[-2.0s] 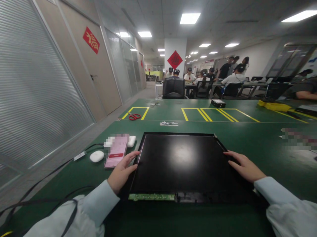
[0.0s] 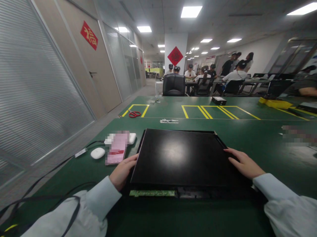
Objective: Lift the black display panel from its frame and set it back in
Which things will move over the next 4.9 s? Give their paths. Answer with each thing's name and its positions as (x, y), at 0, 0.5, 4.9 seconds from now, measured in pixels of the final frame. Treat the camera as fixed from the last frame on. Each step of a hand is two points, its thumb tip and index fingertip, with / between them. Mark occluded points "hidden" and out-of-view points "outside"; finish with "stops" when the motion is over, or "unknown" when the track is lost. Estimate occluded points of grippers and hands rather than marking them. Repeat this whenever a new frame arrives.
black display panel: (183, 157) (183, 157) (256, 144)
left hand: (143, 164)/(147, 155) (145, 164)/(148, 154) (144, 169)/(145, 166)
right hand: (228, 157)/(222, 151) (228, 157)/(222, 151) (256, 167)/(259, 162)

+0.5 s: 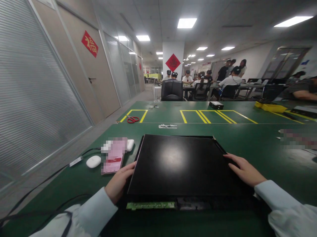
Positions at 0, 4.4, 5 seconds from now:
black display panel: (182, 163) (257, 149) (255, 145)
left hand: (144, 173)/(146, 162) (142, 178)/(143, 174) (136, 170)/(134, 170)
right hand: (228, 163)/(222, 157) (257, 174)/(260, 168) (256, 170)/(260, 162)

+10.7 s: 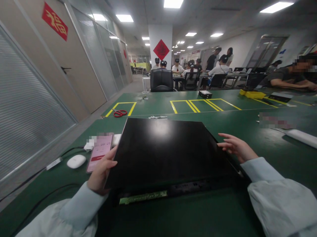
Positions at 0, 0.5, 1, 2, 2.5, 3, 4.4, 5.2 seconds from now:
left hand: (120, 160)/(126, 141) (122, 160)/(128, 142) (126, 160)/(132, 145) (131, 162)/(135, 148) (134, 163)/(135, 148) stops
right hand: (223, 140)/(218, 135) (222, 139)/(218, 137) (223, 139)/(221, 139) (222, 142)/(220, 142) unknown

